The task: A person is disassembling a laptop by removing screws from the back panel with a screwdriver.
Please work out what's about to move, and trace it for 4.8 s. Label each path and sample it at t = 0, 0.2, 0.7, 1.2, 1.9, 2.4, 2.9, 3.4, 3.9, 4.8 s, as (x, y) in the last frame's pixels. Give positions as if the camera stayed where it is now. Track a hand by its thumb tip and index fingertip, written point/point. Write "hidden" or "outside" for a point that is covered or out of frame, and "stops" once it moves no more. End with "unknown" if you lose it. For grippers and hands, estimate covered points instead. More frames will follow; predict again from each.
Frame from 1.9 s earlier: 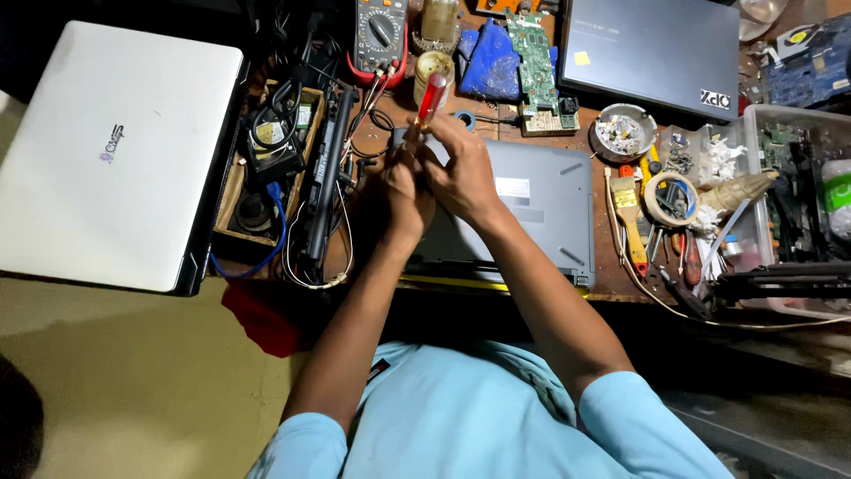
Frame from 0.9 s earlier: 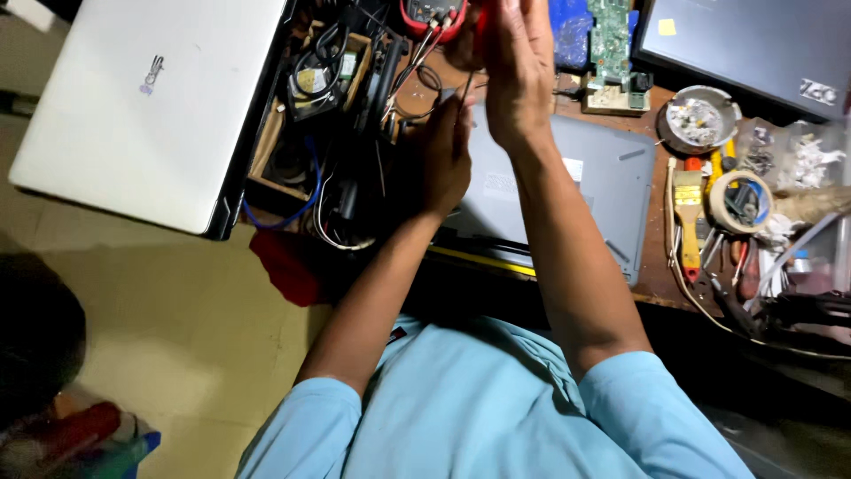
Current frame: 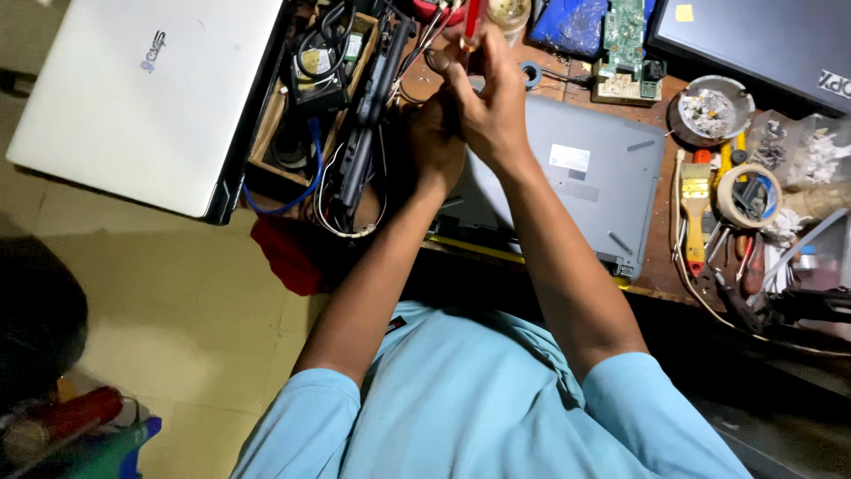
red-handled screwdriver: (468, 47) (475, 47) (472, 42) (473, 34) (474, 34) (476, 43) (521, 35) (581, 21) (605, 51) (689, 173)
left hand: (463, 112)/(473, 106) (462, 106)/(467, 103) (464, 104)/(468, 100) (463, 88)/(468, 85) (439, 90)/(453, 90) (435, 97)/(448, 84) (437, 114)/(452, 85) (456, 97)/(468, 87) (496, 99)/(495, 107) (454, 124)/(440, 103)
right hand: (452, 57)/(447, 32) (466, 62)/(476, 76) (461, 72)/(458, 59) (464, 72)/(461, 63) (460, 77)/(460, 71) (462, 85)/(467, 74) (487, 73)/(476, 75) (529, 57)/(517, 40) (552, 82)/(546, 64) (680, 211)/(681, 197)

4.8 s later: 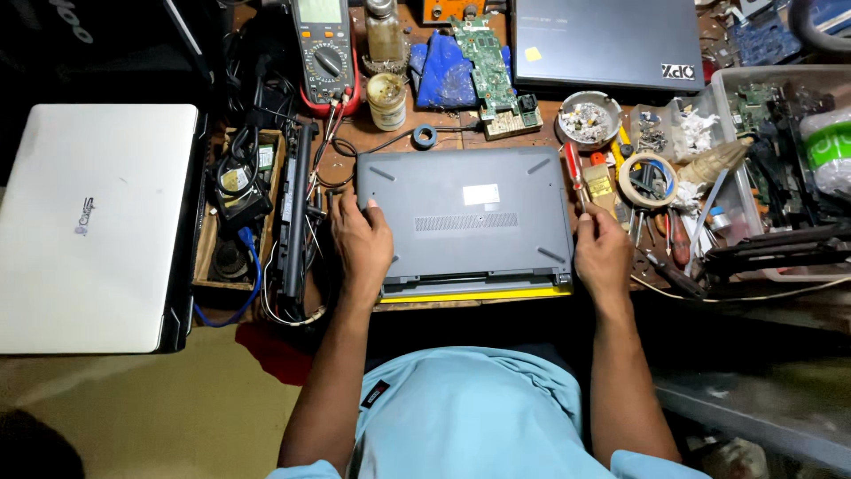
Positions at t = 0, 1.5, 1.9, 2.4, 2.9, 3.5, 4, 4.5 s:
gray laptop: (464, 220) (467, 221) (468, 215) (482, 220) (458, 239) (465, 257) (457, 260) (457, 264)
left hand: (366, 201)/(350, 187) (367, 191)/(364, 217) (355, 185)/(355, 208) (353, 211)/(384, 206) (360, 172)/(351, 174) (380, 186)/(359, 186) (383, 193)/(355, 188) (442, 194)/(424, 176)
right hand: (586, 217)/(583, 204) (545, 215)/(570, 212) (565, 210)/(581, 211) (588, 133)/(605, 140) (569, 195)/(571, 214) (556, 217)/(570, 243) (554, 217)/(570, 246) (573, 225)/(588, 229)

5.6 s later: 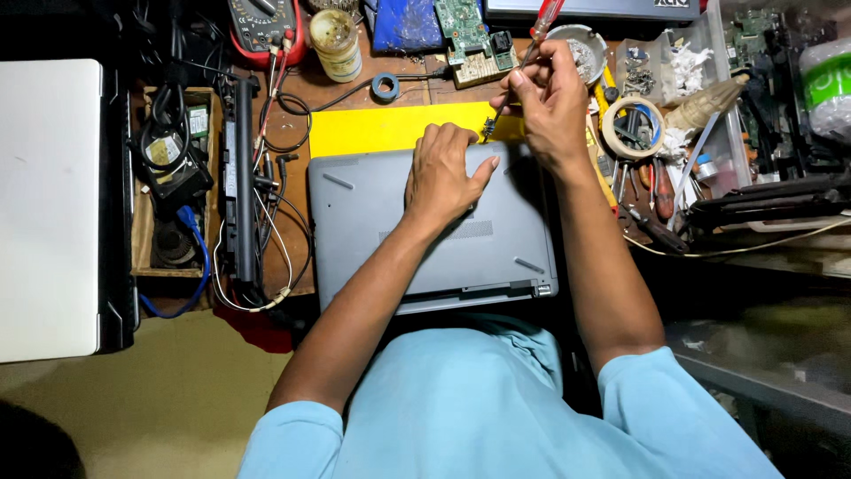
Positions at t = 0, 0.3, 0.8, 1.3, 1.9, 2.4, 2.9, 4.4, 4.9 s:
red-handled screwdriver: (535, 40) (526, 39) (508, 28) (502, 45) (514, 35) (503, 37) (498, 31) (508, 31) (513, 29)
left hand: (496, 160)/(474, 145) (495, 160)/(475, 144) (485, 144)/(482, 150) (492, 140)/(474, 149) (504, 153)/(479, 147) (501, 153)/(477, 146) stops
right hand: (517, 70)/(523, 63) (510, 69)/(521, 63) (496, 28)/(502, 6) outside outside (506, 3)/outside outside/(498, 6) (478, 72)/(484, 82) (499, 70)/(483, 63)

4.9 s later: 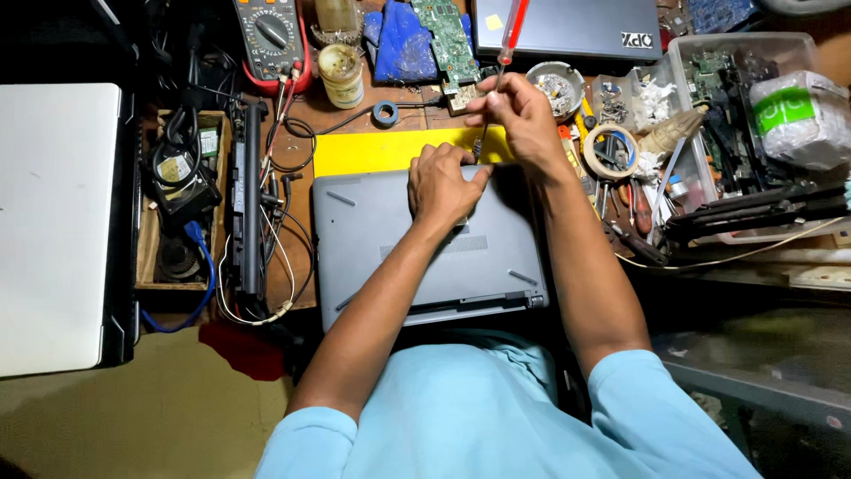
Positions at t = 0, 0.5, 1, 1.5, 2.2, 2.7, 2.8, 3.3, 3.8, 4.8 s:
red-handled screwdriver: (504, 61) (505, 63) (519, 64) (564, 77) (398, 61) (387, 68) (385, 68) (376, 64) (365, 67) (346, 53)
left hand: (490, 170)/(473, 166) (492, 172)/(474, 164) (491, 169)/(473, 164) (469, 143)/(472, 136) (348, 179)/(358, 170) (349, 176)/(358, 171) (349, 176)/(359, 171) (349, 177)/(360, 170) (372, 166)/(364, 177) (373, 169)/(355, 176)
right hand: (492, 96)/(478, 90) (482, 98)/(485, 106) (489, 104)/(489, 98) (518, 101)/(530, 95) (377, 98)/(384, 88) (367, 107)/(376, 99) (365, 106)/(375, 99) (358, 108)/(368, 99) (346, 108)/(370, 109) outside/(338, 40)

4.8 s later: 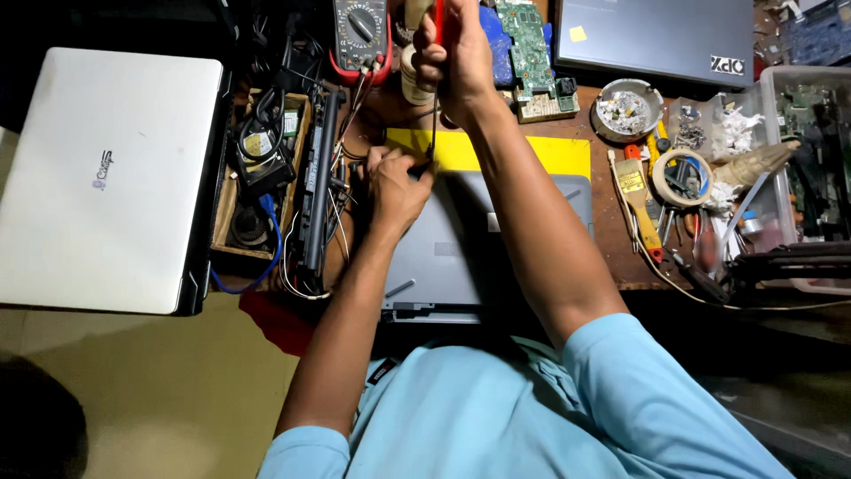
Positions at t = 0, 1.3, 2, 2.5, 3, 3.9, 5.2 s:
red-handled screwdriver: (437, 53) (448, 54) (450, 57) (433, 59) (453, 63) (445, 65) (616, 80)
left hand: (437, 167)/(418, 172) (453, 178)/(426, 170) (452, 178)/(425, 173) (451, 178)/(430, 171) (452, 178)/(429, 171) (453, 178)/(430, 174) (449, 175)/(451, 163)
right hand: outside/(432, 41) outside/(442, 33) (454, 4)/(443, 44) (411, 83)/(416, 68) (430, 94)/(446, 107) (431, 97)/(433, 97) (608, 119)/(594, 106)

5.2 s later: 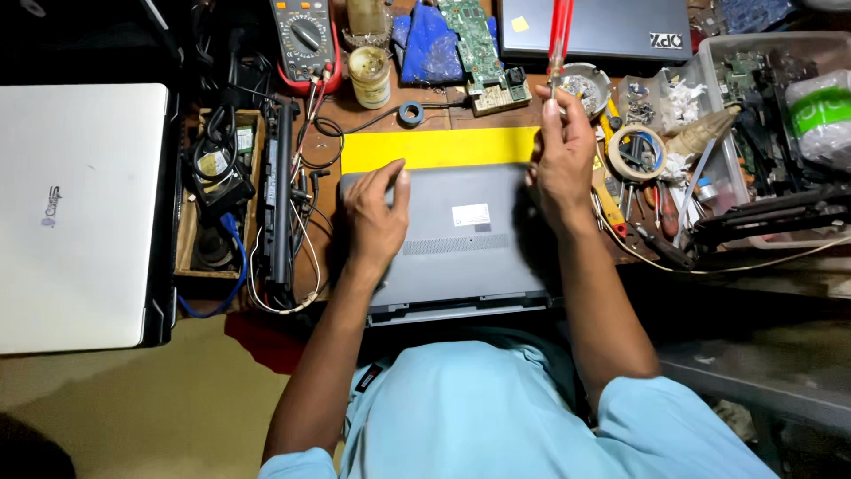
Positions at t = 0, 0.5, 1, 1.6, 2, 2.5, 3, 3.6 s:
red-handled screwdriver: (555, 69) (574, 173) stops
silver optical drive: hidden hidden hidden hidden hidden hidden (555, 241) (582, 245)
left hand: (405, 178)/(408, 165) (367, 199)/(344, 186) (406, 215)/(378, 195) (548, 317)/(550, 238) (542, 296)/(560, 244) (537, 284)/(555, 255) (540, 280)/(553, 262) (549, 273)/(556, 259)
right hand: (550, 107)/(536, 96) (582, 204)/(586, 194) (561, 224)/(563, 222) (564, 243)/(560, 232) (554, 251)/(560, 240) (554, 251)/(559, 241) (557, 250)/(565, 246) (590, 244)/(597, 235)

